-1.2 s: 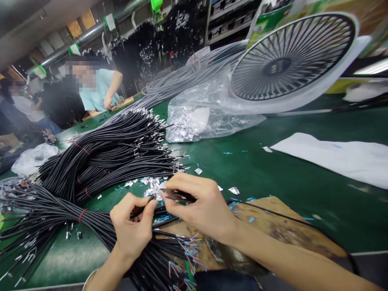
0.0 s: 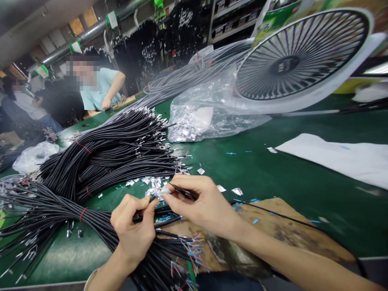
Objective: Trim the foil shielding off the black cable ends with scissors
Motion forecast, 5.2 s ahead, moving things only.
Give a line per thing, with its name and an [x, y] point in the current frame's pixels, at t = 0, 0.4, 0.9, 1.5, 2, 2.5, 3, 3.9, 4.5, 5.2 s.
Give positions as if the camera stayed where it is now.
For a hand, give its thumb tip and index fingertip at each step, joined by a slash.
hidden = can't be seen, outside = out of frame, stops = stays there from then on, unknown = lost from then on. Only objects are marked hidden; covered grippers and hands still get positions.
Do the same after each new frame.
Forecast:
small black scissors (thread snips): [183, 192] [184, 194] [185, 197] [178, 182] [186, 189] [183, 193] [184, 196] [186, 192] [186, 189] [188, 176]
left hand: [150, 201]/[151, 210] [152, 200]/[150, 208] [151, 202]/[149, 209] [154, 202]/[157, 211] [150, 202]/[156, 209] [149, 199]/[155, 208] [150, 201]/[157, 214] [151, 201]/[154, 211] [152, 201]/[150, 208] [164, 206]/[164, 212]
right hand: [168, 191]/[175, 207] [167, 191]/[169, 205] [166, 192]/[165, 199] [168, 197]/[178, 201] [168, 192]/[185, 203] [168, 196]/[169, 205] [166, 194]/[173, 210] [162, 197]/[156, 188] [166, 194]/[160, 188] [168, 175]/[164, 174]

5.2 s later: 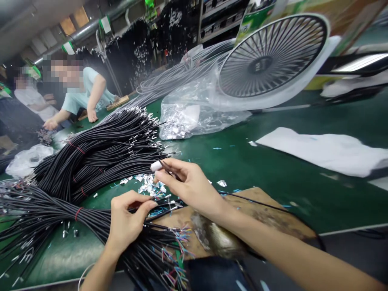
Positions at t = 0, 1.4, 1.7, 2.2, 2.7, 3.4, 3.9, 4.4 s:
small black scissors (thread snips): [173, 171] [175, 168] [173, 173] [163, 190] [164, 192] [168, 191] [166, 195] [170, 198]
black cable: [138, 206] [153, 216] hidden hidden hidden hidden hidden hidden
black cable: hidden hidden [163, 206] [134, 194] [136, 196] [139, 200] [139, 206] [142, 202]
left hand: [154, 201]/[154, 207] [166, 217]/[166, 216] [166, 207]/[166, 208] [142, 193]/[145, 194] [144, 195]/[145, 197] [151, 199]/[150, 196] [149, 200]/[157, 208] [152, 199]/[155, 203]
right hand: [155, 172]/[152, 171] [158, 163]/[167, 185] [157, 169]/[167, 189] [149, 189]/[144, 187] [149, 189]/[145, 194] [149, 189]/[146, 196] [154, 194]/[146, 201] [162, 190]/[152, 197]

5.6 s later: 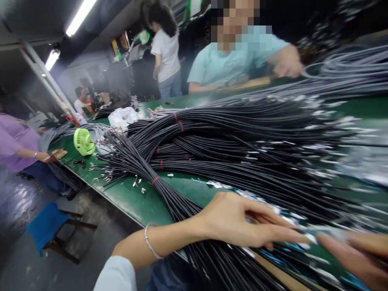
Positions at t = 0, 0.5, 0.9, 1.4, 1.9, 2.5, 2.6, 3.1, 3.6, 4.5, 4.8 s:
small black scissors (thread snips): hidden outside [356, 236] outside outside outside outside outside outside outside outside
black cable: [276, 226] [270, 220] [276, 214] [267, 219] [263, 211] [264, 214] [266, 213] [263, 211] [268, 214] [248, 206] [243, 208]
left hand: [305, 238]/[294, 234] [302, 233]/[273, 232] [301, 219]/[288, 222] [276, 212]/[279, 224] [267, 209]/[283, 221] [265, 209]/[278, 221] [269, 210]/[280, 221] [278, 214]/[275, 230] [310, 227]/[281, 235] [270, 213]/[268, 214] [254, 211]/[254, 212]

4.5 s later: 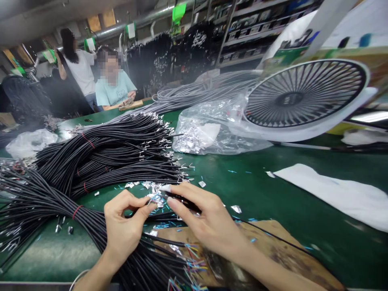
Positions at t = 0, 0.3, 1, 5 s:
black cable: [141, 207] [141, 209] [144, 209] [146, 193]
left hand: [151, 205]/[149, 208] [147, 207]/[146, 208] [148, 207]/[151, 210] [154, 192]/[155, 204]
right hand: [170, 198]/[163, 197] [168, 202]/[159, 202] [167, 200]/[160, 210] unknown

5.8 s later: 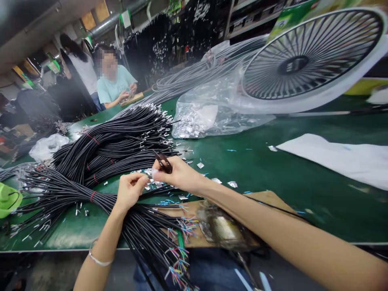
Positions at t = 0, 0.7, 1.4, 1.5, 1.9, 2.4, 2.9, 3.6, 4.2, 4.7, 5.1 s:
small black scissors (thread snips): [164, 163] [210, 120] [167, 168] [167, 169] [168, 170] [168, 170] [168, 168] [167, 169] [166, 170] [168, 167] [166, 171]
right hand: [150, 172]/[158, 176] [181, 134]/[178, 140] [153, 168]/[152, 172] [153, 167]/[152, 173] [152, 168]/[153, 176] [154, 170]/[155, 179] [154, 169]/[167, 181] [156, 172]/[166, 181] [156, 171]/[169, 182] [156, 169]/[164, 180] [159, 167]/[153, 171]

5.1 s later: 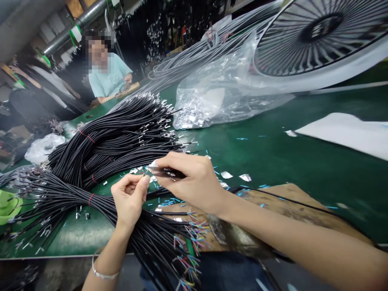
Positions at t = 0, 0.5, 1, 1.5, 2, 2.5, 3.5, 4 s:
small black scissors (thread snips): [168, 172] [168, 172] [167, 172] [167, 172] [172, 168] [158, 165] [171, 173] [165, 174]
left hand: [148, 176]/[148, 183] [148, 176]/[145, 182] [147, 177]/[145, 181] [147, 178]/[145, 181] [145, 177]/[143, 180] [149, 173]/[139, 172] [148, 178]/[146, 183] [146, 176]/[146, 179]
right hand: [159, 168]/[153, 172] [152, 172]/[152, 178] [151, 170]/[150, 176] [153, 170]/[149, 173] [153, 170]/[146, 166] [145, 169]/[139, 157] [151, 173]/[145, 168] [152, 175]/[143, 167]

